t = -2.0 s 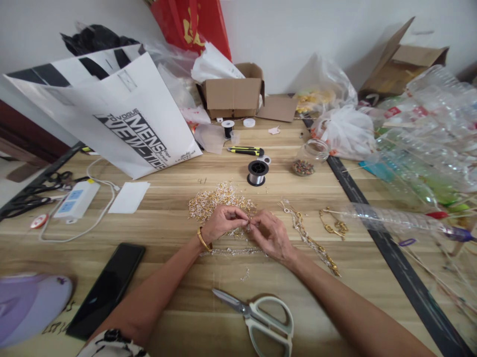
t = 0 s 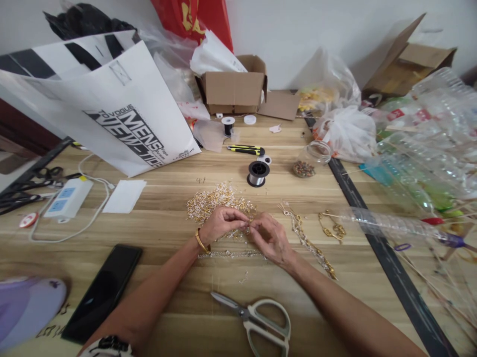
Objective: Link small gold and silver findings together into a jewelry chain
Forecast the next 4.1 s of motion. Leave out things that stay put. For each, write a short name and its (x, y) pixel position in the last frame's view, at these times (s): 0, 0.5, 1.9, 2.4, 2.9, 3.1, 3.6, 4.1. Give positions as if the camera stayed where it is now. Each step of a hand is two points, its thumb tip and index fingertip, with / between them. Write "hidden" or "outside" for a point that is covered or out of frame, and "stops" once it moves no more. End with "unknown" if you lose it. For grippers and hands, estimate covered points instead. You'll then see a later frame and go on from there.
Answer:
right hand: (251, 230)/(250, 232) (253, 229)/(251, 231) (250, 223)/(247, 223) stops

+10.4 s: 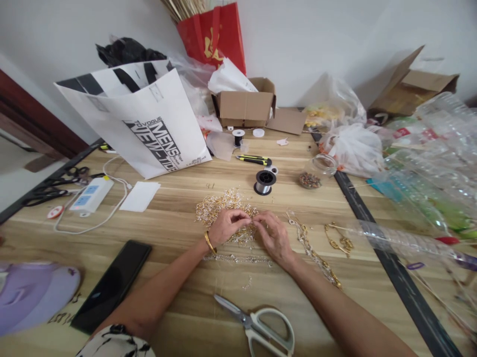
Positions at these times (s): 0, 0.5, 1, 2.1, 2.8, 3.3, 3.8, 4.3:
right hand: (256, 223)/(253, 223) (263, 216)/(260, 218) (262, 216)/(260, 218) (260, 219)/(258, 221) (258, 222)/(255, 224) stops

